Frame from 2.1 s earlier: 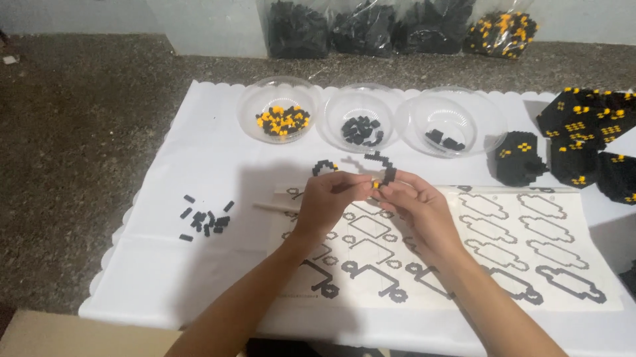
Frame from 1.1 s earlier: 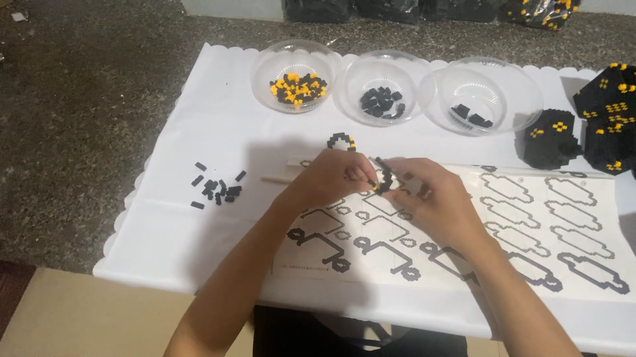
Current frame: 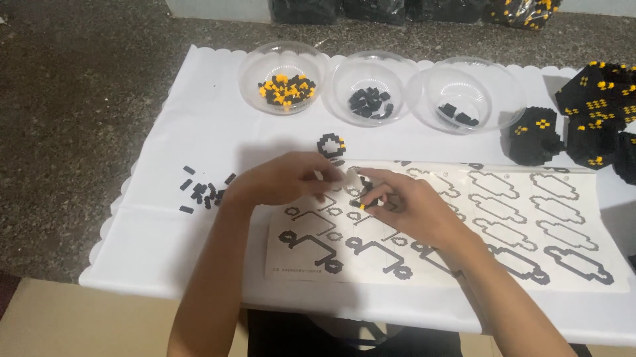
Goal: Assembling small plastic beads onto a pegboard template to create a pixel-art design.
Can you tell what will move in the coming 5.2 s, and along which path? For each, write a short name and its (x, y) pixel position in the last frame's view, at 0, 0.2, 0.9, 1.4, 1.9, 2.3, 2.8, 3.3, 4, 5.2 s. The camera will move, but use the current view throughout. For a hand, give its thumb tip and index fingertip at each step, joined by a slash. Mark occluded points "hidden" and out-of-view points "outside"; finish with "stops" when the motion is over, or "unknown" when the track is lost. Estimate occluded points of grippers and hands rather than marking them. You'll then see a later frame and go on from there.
small white plastic hammer: (344, 179) (354, 192) (353, 182) (361, 183) (362, 183) (361, 184) (358, 193) (359, 197) (354, 193) (342, 136)
left hand: (330, 189)/(341, 181) (336, 191)/(346, 188) (336, 183)/(344, 182) (357, 203)/(353, 190) (358, 204)/(357, 188) (357, 203)/(358, 185) (348, 193)/(353, 191) (352, 199)/(355, 194) (348, 195)/(350, 188) (350, 148)/(351, 140)
right hand: (372, 216)/(360, 175) (374, 216)/(361, 175) (373, 214)/(360, 178) (370, 215)/(363, 171) (370, 214)/(362, 173) (370, 214)/(361, 175) (371, 214)/(361, 174) (371, 214)/(361, 174) (371, 213)/(360, 174) (381, 205)/(366, 166)

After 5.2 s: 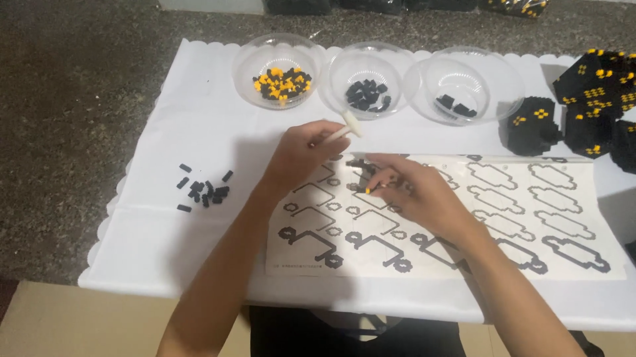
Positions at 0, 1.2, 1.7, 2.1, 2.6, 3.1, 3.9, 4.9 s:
black and yellow curved brick assembly: (364, 176) (371, 171) (368, 162) (368, 163) (368, 164) (367, 164) (366, 164) (352, 194)
small white plastic hammer: (341, 131) (348, 144) (341, 137) (341, 138) (341, 140) (342, 141) (340, 143) (360, 169)
left hand: (348, 142)/(349, 133) (359, 165)/(358, 150) (353, 158)/(351, 149) (354, 162)/(352, 152) (356, 163)/(353, 152) (356, 165)/(353, 155) (353, 171)/(353, 155) (353, 172)/(357, 168)
right hand: (381, 199)/(365, 160) (383, 181)/(367, 150) (383, 169)/(373, 161) (383, 170)/(375, 164) (385, 169)/(377, 163) (384, 167)/(376, 164) (383, 170)/(374, 161) (369, 208)/(363, 179)

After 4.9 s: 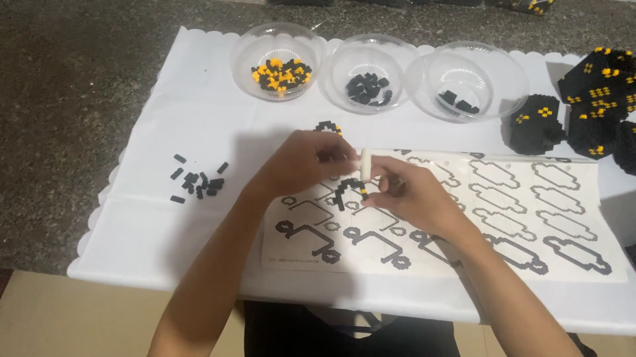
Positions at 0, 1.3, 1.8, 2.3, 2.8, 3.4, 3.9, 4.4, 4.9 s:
black and yellow curved brick assembly: (350, 188) (351, 188) (355, 178) (362, 169) (367, 164) (364, 163) (364, 163) (367, 161) (384, 139)
small white plastic hammer: (359, 164) (360, 163) (338, 129) (338, 135) (288, 117) (273, 123) (263, 127) stops
small black brick: (180, 159) (180, 159) (180, 159) (180, 159) (180, 159) (180, 159) (180, 159) (179, 159) (232, 155)
left hand: (352, 166)/(356, 162) (348, 166)/(354, 160) (332, 135)/(339, 127) (326, 139)/(336, 126) (295, 116)/(286, 105) (262, 130)/(266, 112) (235, 114)/(247, 96) (170, 156)/(168, 143) (184, 148)/(183, 130)
right hand: (367, 204)/(361, 174) (361, 203)/(363, 151) (371, 192)/(362, 154) (383, 179)/(378, 145) (388, 176)/(383, 141) (391, 173)/(383, 144) (386, 172)/(380, 144) (385, 172)/(380, 141) (397, 165)/(389, 138)

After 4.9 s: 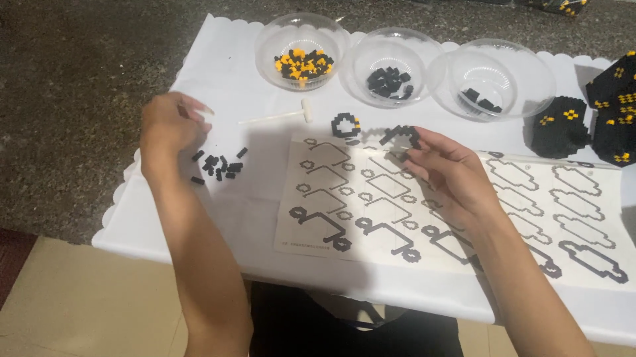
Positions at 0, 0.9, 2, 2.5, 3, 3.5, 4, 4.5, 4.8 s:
black and yellow curved brick assembly: (401, 135) (411, 133) (409, 132) (409, 133) (408, 132) (410, 131) (393, 142) (383, 162) (380, 167)
small black brick: (250, 142) (377, 138) hidden hidden hidden hidden hidden hidden hidden
left hand: (204, 134)/(204, 116) (385, 144)/(383, 125) (386, 144)/(387, 133) (385, 145)/(388, 136) (387, 142)/(389, 135) (386, 147)/(390, 130) (374, 159)/(382, 134) (352, 146)/(354, 139) (282, 120)/(279, 103)
right hand: (413, 162)/(407, 135) (408, 150)/(401, 141) (402, 156)/(405, 139) (405, 156)/(406, 141) (405, 158)/(404, 142) (405, 153)/(406, 139) (402, 156)/(401, 142) (402, 170)/(395, 155) (395, 173)/(395, 155)

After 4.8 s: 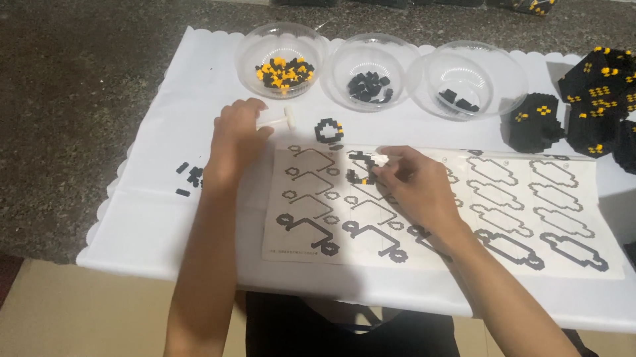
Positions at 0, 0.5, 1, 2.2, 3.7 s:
black and yellow curved brick assembly: (364, 168) (357, 175) (355, 178) (355, 180) (355, 188)
small white plastic hammer: (275, 121) (299, 141) (343, 185) (342, 191) (358, 162)
left hand: (267, 126)/(263, 110) (287, 140)/(299, 134) (331, 181)/(334, 182) (332, 185)/(330, 187) (348, 164)/(340, 171)
right hand: (378, 173)/(379, 156) (363, 195)/(355, 167) (362, 200)/(355, 174) (365, 203)/(352, 168) (364, 203)/(360, 181)

